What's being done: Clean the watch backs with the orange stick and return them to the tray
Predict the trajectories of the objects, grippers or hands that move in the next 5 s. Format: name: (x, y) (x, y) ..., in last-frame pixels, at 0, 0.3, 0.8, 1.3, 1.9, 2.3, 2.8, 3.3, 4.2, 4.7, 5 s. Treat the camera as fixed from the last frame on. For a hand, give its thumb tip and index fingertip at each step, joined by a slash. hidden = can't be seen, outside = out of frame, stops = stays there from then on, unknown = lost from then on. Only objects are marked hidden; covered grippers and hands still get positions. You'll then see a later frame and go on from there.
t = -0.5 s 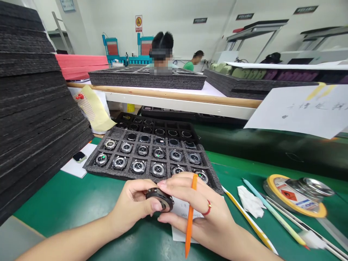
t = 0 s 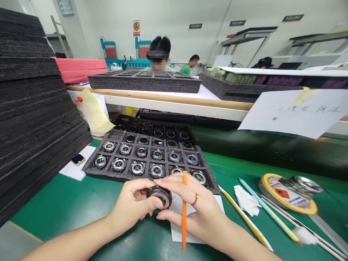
round black smartwatch body: (159, 197) (159, 197) (161, 201) (161, 209) (161, 208) (160, 207) (160, 206) stops
orange stick: (184, 211) (204, 215) outside (296, 207) (193, 213) (196, 223) (202, 234) (195, 218) (196, 222) (191, 216) (189, 216)
left hand: (167, 199)/(163, 197) (166, 189)/(161, 192) (170, 203)/(166, 199) (168, 214)/(167, 207) (167, 212)/(169, 207) (167, 211)/(167, 208) stops
right hand: (157, 212)/(155, 182) (179, 205)/(164, 181) outside/(326, 175) unknown

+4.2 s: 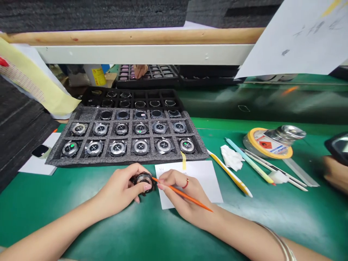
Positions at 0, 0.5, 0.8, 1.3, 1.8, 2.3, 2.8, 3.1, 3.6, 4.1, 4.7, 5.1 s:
orange stick: (182, 194) (176, 190) (175, 190) (179, 192) (183, 196) (176, 189) (178, 191) (182, 193) (183, 191) (173, 186) (176, 191) (182, 196)
right hand: (159, 182)/(162, 190) (158, 182)/(162, 191) (157, 183)/(160, 191) (159, 184)/(162, 193) (159, 184)/(162, 193) (158, 183)/(162, 191) (157, 183)/(161, 190) (160, 188)/(167, 198) (162, 183)/(160, 188) (157, 181)/(155, 186) (159, 183)/(159, 190) (163, 187)/(164, 197)

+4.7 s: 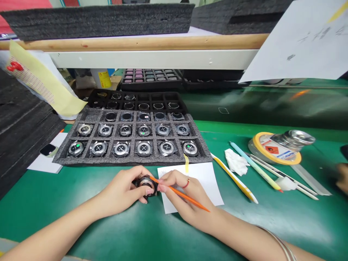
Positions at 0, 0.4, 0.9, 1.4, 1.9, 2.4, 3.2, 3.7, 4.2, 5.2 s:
orange stick: (180, 194) (185, 199) (182, 199) (183, 199) (174, 190) (172, 191) (179, 197) (183, 200) (182, 207) (181, 208)
left hand: (153, 188)/(154, 183) (152, 188)/(153, 180) (154, 188)/(153, 180) (153, 186)/(151, 178) (154, 185)/(151, 179) (155, 187)/(152, 180) (156, 189)/(153, 182) (155, 189)/(152, 181) (151, 187)/(152, 176) (153, 185)/(149, 180)
right hand: (163, 185)/(163, 192) (167, 190)/(167, 199) (163, 190)/(160, 192) (165, 189)/(163, 193) (159, 183)/(158, 190) (160, 184)/(159, 192) (162, 187)/(163, 195) (164, 187)/(167, 197) (165, 198)/(167, 207) (165, 199)/(165, 207)

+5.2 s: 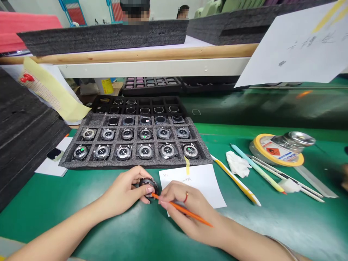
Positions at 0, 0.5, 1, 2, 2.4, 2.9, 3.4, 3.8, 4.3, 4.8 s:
orange stick: (182, 210) (181, 201) (186, 204) (184, 200) (186, 209) (184, 213) (313, 149) outside (267, 153) (188, 197)
left hand: (155, 187)/(151, 183) (155, 186)/(151, 183) (152, 186)/(158, 175) (160, 185)/(154, 182) (158, 181)/(151, 180) (156, 180)/(151, 178) (153, 184)/(150, 184) (154, 186)/(152, 174) (155, 193)/(156, 180) (154, 194)/(158, 182)
right hand: (166, 201)/(166, 208) (166, 193)/(165, 199) (168, 194)/(168, 202) (168, 189)/(167, 195) (168, 195)/(167, 201) (166, 201)/(166, 209) (293, 122)/(263, 137) (347, 120)/(329, 138) (235, 148)/(234, 149) (171, 191)/(169, 195)

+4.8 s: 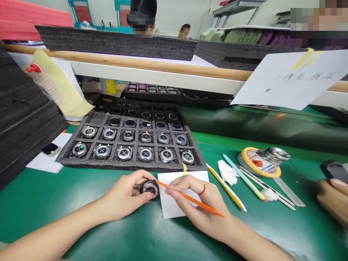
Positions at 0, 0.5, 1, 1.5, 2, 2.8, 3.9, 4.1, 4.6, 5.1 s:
orange stick: (189, 199) (181, 207) (181, 205) (184, 204) (180, 201) (179, 200) (181, 201) (181, 207) (240, 177) (307, 154)
left hand: (154, 195)/(157, 184) (154, 194)/(158, 185) (154, 194)/(159, 185) (155, 193)/(158, 186) (155, 193)/(158, 186) (155, 195)/(157, 187) (159, 188)/(158, 186) (160, 187)/(157, 185) (156, 192)/(156, 183) (153, 189)/(154, 180)
right hand: (173, 193)/(171, 196) (168, 200)/(166, 206) (168, 197)/(168, 204) (168, 194)/(168, 201) (167, 195)/(165, 202) (167, 194)/(167, 201) (165, 195)/(166, 201) (169, 201)/(169, 205) (229, 164)/(226, 168) (294, 150)/(288, 153)

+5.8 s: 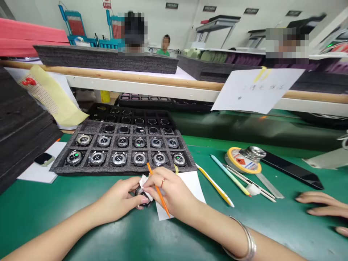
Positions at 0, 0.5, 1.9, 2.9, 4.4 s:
round black smartwatch body: (143, 196) (143, 195) (147, 200) (145, 199) (103, 136)
orange stick: (158, 190) (159, 187) (173, 186) (163, 196) (187, 167)
crumpled white cloth: (145, 186) (146, 180) (159, 183) (150, 187) (212, 164)
left hand: (151, 197)/(150, 194) (150, 199)/(149, 196) (153, 204)/(153, 196) (154, 202)/(150, 196) (109, 126)/(108, 130)
right hand: (147, 187)/(147, 190) (150, 183)/(149, 188) (158, 180)/(159, 185) (152, 189)/(152, 195) (171, 157)/(173, 170)

